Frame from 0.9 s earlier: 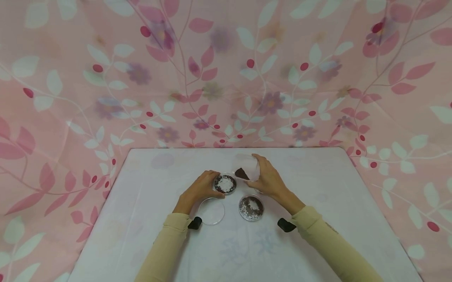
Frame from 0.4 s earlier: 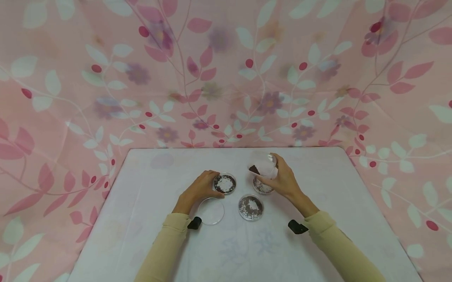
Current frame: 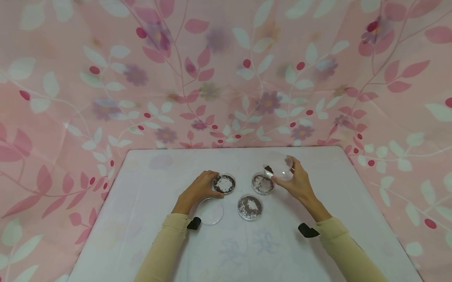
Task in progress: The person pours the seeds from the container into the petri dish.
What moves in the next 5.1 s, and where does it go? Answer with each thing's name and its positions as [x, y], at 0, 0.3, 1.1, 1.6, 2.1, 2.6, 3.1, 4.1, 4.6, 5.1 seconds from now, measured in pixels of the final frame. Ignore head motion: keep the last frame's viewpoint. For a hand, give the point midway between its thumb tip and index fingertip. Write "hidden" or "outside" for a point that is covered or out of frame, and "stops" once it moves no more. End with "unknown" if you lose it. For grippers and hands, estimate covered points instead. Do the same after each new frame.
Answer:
clear plastic seed container: [279, 168] [287, 169] [300, 180] [301, 183] [301, 183] [300, 183] [297, 186] stops
right hand: [280, 168] [288, 171] [303, 180] [304, 182] [305, 182] [305, 179] [259, 179] [210, 214] stops

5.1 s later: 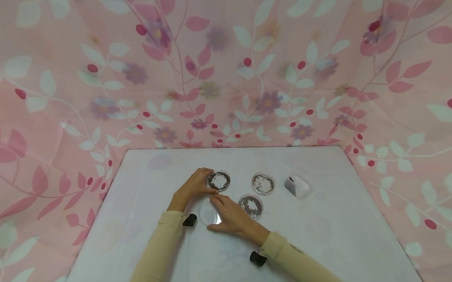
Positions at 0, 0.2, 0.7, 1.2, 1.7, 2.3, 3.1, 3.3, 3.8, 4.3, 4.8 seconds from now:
clear round petri dish lid: [210, 211] [214, 209] [232, 194] [248, 182] [249, 180] [244, 178] [232, 177] [229, 178] [226, 181] [224, 184] [223, 184]
right hand: [207, 213] [210, 209] [226, 192] [243, 180] [244, 177] [239, 177] [227, 177] [224, 178] [220, 183] [217, 186] [216, 186]

